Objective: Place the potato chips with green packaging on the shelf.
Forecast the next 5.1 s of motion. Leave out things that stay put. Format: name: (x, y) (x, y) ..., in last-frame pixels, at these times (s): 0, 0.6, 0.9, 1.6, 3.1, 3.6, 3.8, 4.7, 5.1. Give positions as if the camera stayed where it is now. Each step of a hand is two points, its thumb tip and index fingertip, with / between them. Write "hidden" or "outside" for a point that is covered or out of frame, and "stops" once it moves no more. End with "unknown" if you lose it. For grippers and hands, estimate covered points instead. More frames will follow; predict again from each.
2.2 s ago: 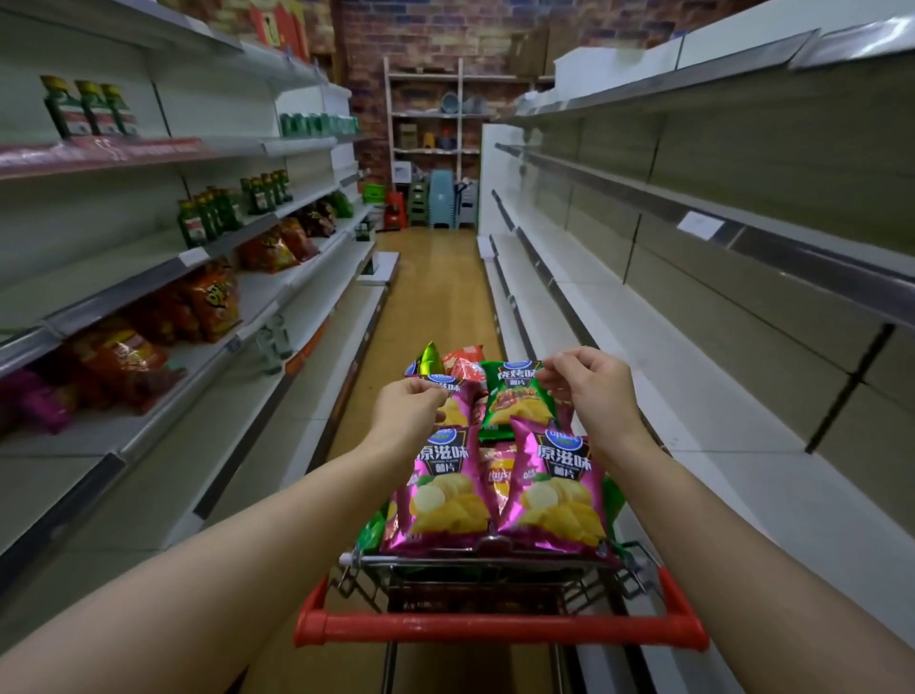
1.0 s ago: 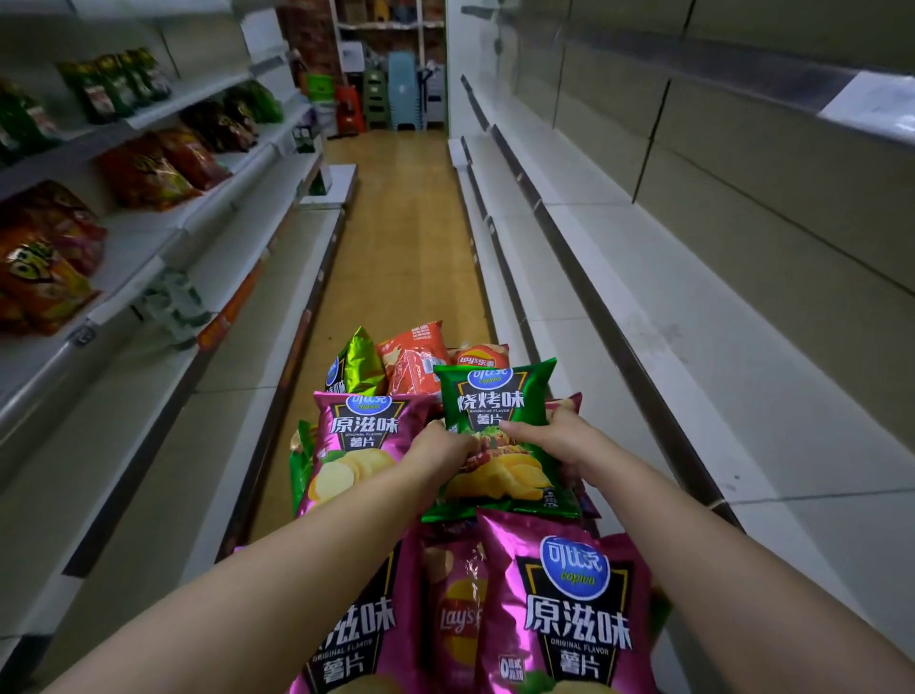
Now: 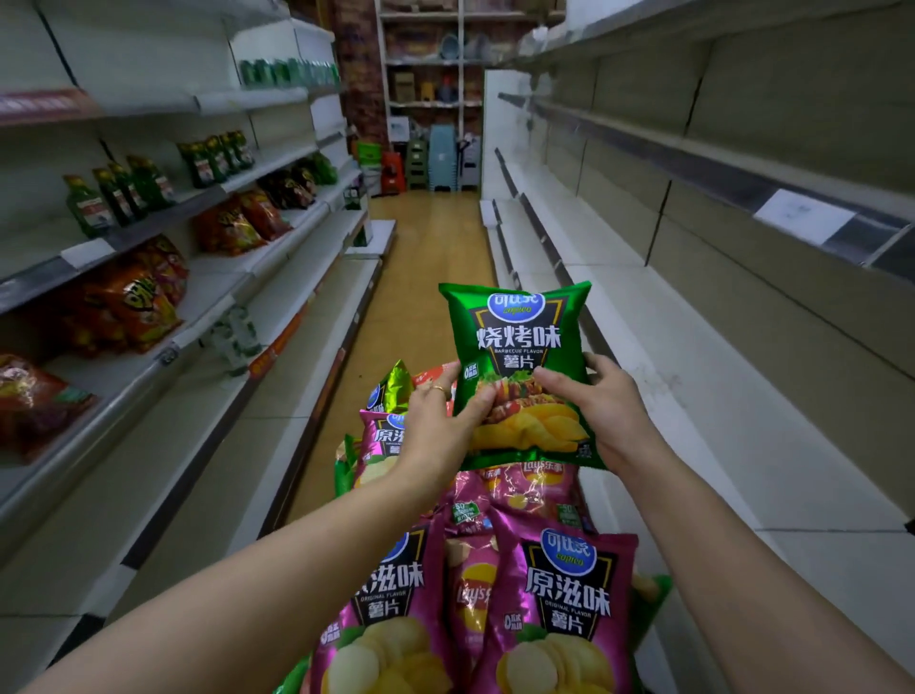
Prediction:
green barbecue Copico chip bag: (520, 373) (617, 530) hidden hidden hidden hidden hidden hidden hidden
left hand: (505, 380)/(462, 354) outside/(476, 621) unknown
right hand: (533, 375)/(552, 356) outside/(667, 609) unknown

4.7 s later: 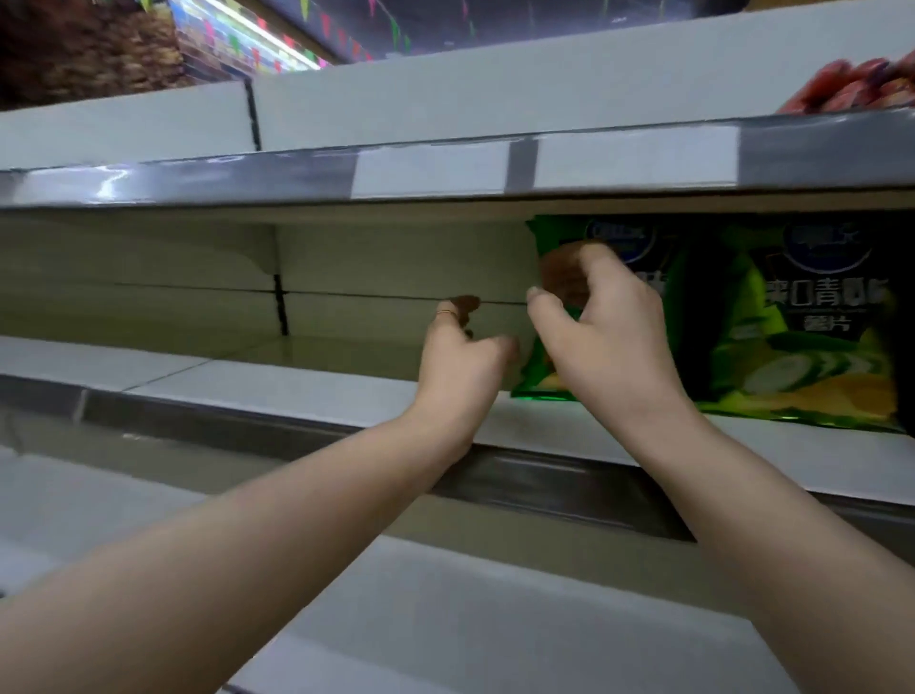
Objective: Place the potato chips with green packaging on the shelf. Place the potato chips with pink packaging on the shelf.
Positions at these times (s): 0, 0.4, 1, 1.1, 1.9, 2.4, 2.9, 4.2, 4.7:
left hand: (504, 338)/(474, 297) (73, 385)/(59, 350) outside outside outside outside outside outside outside
right hand: (524, 279)/(526, 264) (96, 276)/(51, 293) outside outside outside outside outside outside outside

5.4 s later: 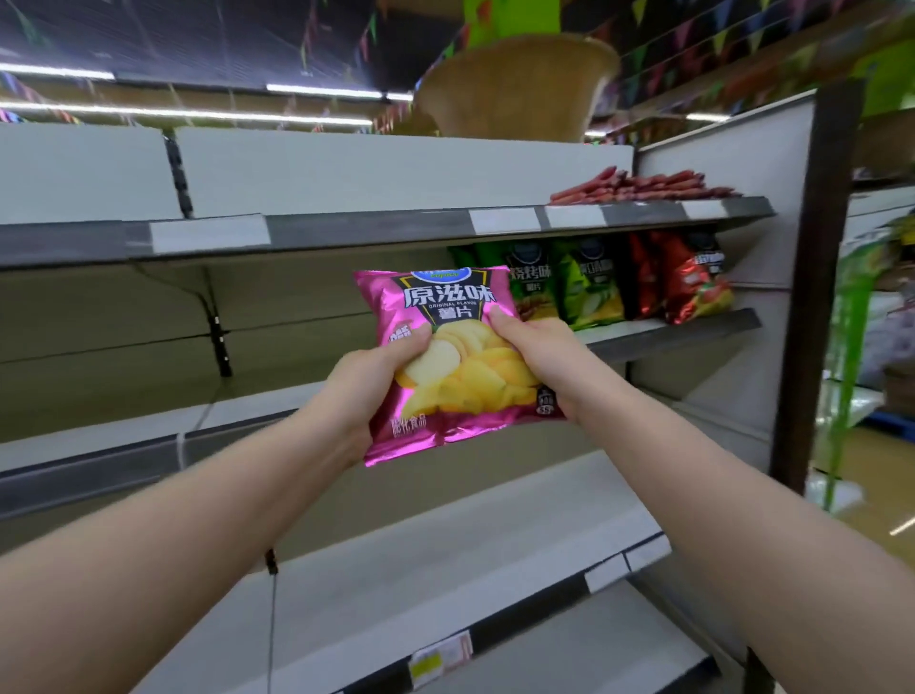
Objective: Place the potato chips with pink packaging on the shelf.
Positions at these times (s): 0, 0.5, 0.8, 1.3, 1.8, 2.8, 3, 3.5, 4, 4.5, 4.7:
pink original Copico chip bag: (453, 358) (428, 311) (428, 305) (421, 303) (431, 296) hidden hidden hidden hidden hidden hidden
left hand: (437, 332)/(443, 354) (413, 304)/(421, 306) (418, 313)/(418, 309) unknown
right hand: (479, 304)/(480, 338) (437, 285)/(438, 297) (443, 294)/(444, 300) (443, 303)/(440, 307) (445, 286)/(441, 287) outside unknown

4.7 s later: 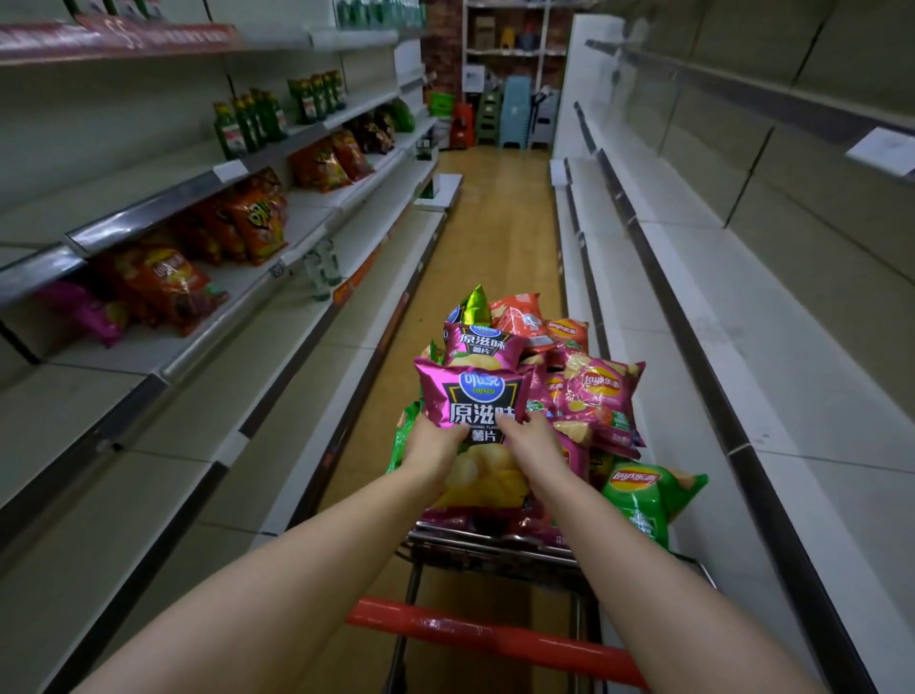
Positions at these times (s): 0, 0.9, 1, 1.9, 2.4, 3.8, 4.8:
pink original Copico chip bag: (478, 436) (585, 427) (650, 482) hidden hidden hidden hidden
left hand: (468, 427)/(463, 418) (535, 435)/(547, 434) (582, 476)/(595, 488) unknown
right hand: (491, 409)/(508, 415) (655, 368)/(709, 383) (755, 404)/(819, 423) unknown

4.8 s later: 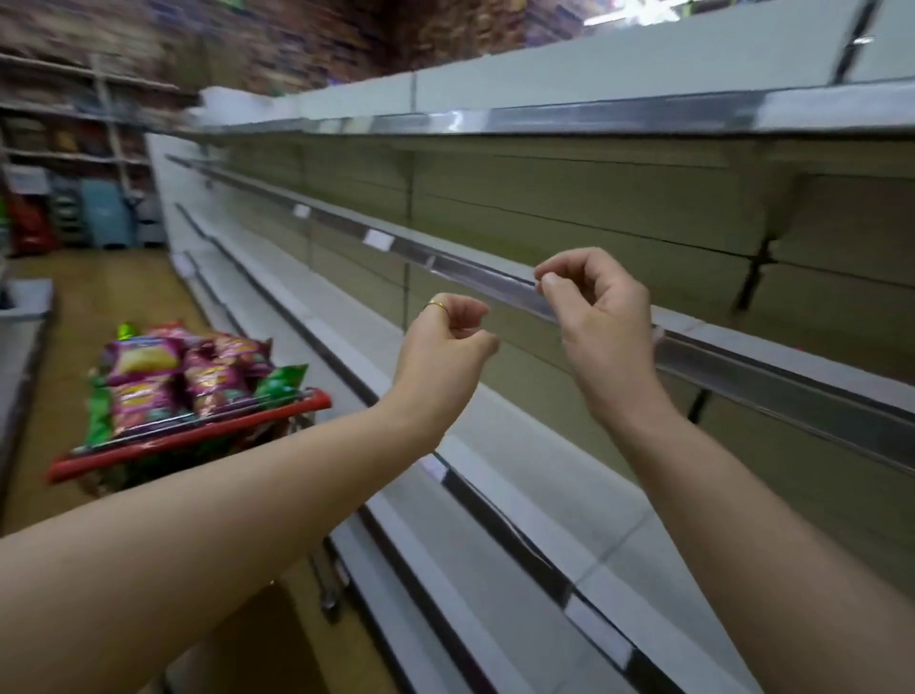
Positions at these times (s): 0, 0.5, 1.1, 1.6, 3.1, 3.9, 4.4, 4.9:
pink original Copico chip bag: (143, 359) (143, 359) (143, 359) (143, 359) (173, 301) (205, 263) (279, 275) (461, 294)
left hand: (492, 333)/(489, 310) (133, 309)/(125, 293) (104, 324)/(99, 316) (126, 336)/(122, 336) (164, 306)/(152, 310) (181, 262)/(194, 285) (255, 276)/(268, 302) (418, 288)/(448, 340)
right hand: (543, 277)/(532, 275) (186, 267)/(166, 267) (160, 283)/(153, 282) (191, 313)/(184, 314) (187, 283)/(187, 294) (220, 235)/(214, 248) (300, 246)/(303, 254) (500, 240)/(519, 269)

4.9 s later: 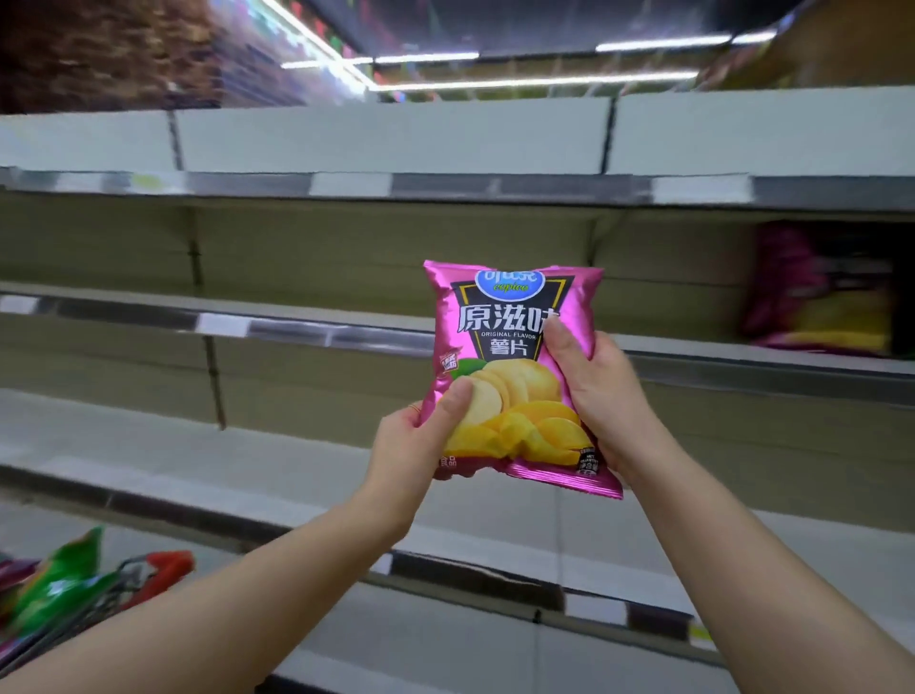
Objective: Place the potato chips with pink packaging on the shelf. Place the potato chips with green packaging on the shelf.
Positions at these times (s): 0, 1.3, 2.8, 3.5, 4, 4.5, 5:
pink original Copico chip bag: (515, 375) (845, 304) hidden hidden hidden hidden hidden
left hand: (482, 384)/(491, 423) (832, 321)/(826, 325) (506, 418)/(510, 395) outside outside outside outside
right hand: (554, 317)/(537, 336) (885, 306)/(890, 297) (586, 338)/(601, 338) (16, 448)/outside outside outside outside

